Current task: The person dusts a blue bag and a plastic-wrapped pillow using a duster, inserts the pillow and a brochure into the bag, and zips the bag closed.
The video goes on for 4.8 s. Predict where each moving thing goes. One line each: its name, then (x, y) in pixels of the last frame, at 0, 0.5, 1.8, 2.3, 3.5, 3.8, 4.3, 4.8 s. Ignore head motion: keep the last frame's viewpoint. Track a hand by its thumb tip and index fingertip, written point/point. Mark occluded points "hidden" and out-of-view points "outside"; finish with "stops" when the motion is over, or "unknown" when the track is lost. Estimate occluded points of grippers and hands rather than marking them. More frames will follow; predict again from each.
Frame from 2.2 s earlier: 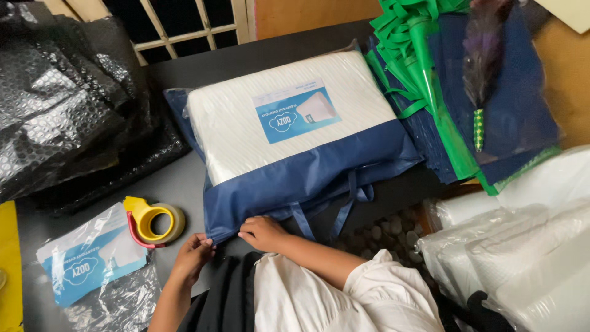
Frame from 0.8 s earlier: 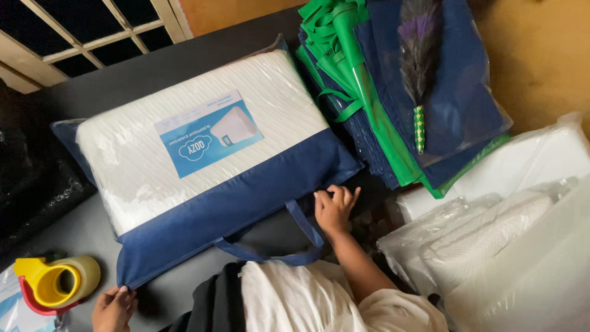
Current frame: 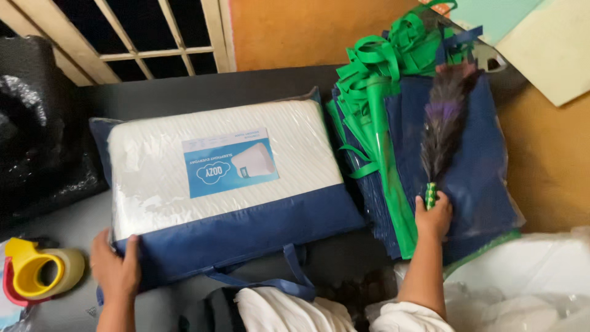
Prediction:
feather duster with green handle: (442, 136) (248, 120) (160, 171) (212, 127) (270, 125) (226, 198) (280, 137) (350, 118)
left hand: (132, 237)/(107, 230) (137, 242)/(116, 231) (139, 242)/(123, 234) (138, 242)/(121, 234) (138, 241)/(120, 232) (132, 237)/(109, 230) (186, 196)/(164, 179) (185, 195)/(164, 180)
right hand: (418, 198)/(439, 192) (325, 187)/(323, 174) (257, 183)/(249, 174) (267, 164)/(264, 153) (319, 167)/(316, 157) (312, 200)/(303, 194) (347, 185)/(342, 174) (376, 175)/(377, 166)

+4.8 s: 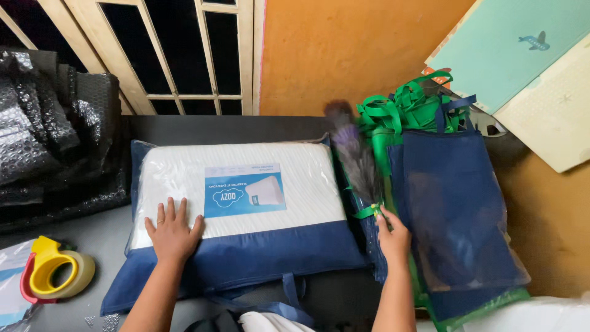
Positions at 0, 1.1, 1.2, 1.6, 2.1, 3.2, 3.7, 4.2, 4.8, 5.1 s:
blue zip bag with pillow and brochure inside: (236, 217) (236, 217) (236, 217) (236, 217) (235, 217) (223, 237) (229, 227) stops
feather duster with green handle: (358, 162) (299, 201) (338, 180) (458, 169) (443, 194) (443, 194) (443, 194) (445, 183) (182, 251) (211, 192)
left hand: (201, 216)/(185, 200) (198, 219)/(183, 202) (198, 217)/(183, 202) (198, 217)/(183, 202) (140, 268)/(123, 259) (138, 262)/(108, 242) (141, 251)/(126, 252) (118, 284)/(109, 275) (107, 287)/(108, 271) (112, 292)/(111, 274)
right hand: (379, 217)/(381, 208) (363, 245)/(358, 240) (376, 235)/(375, 229) (439, 238)/(449, 230) (350, 239)/(359, 229) (312, 262)/(339, 224) (314, 246)/(337, 221) (425, 241)/(437, 240) (289, 270)/(285, 254) (283, 230)/(280, 221)

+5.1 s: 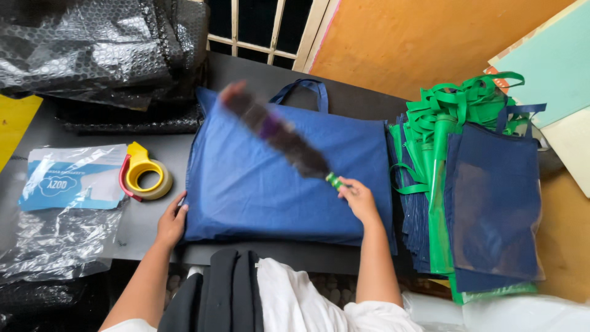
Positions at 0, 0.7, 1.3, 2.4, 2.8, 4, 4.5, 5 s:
feather duster with green handle: (284, 138) (292, 141) (267, 140) (294, 185) (358, 141) (401, 187) (331, 213) (402, 160)
left hand: (185, 205)/(184, 191) (187, 205)/(188, 212) (184, 200)/(178, 200) (249, 193)/(229, 178) (250, 192)/(231, 171) stops
right hand: (342, 187)/(340, 179) (331, 203)/(333, 195) (324, 195)/(323, 187) (376, 208)/(369, 201) (394, 192)/(391, 183) (433, 252)/(428, 244) (409, 255)/(400, 247) (434, 240)/(430, 231)

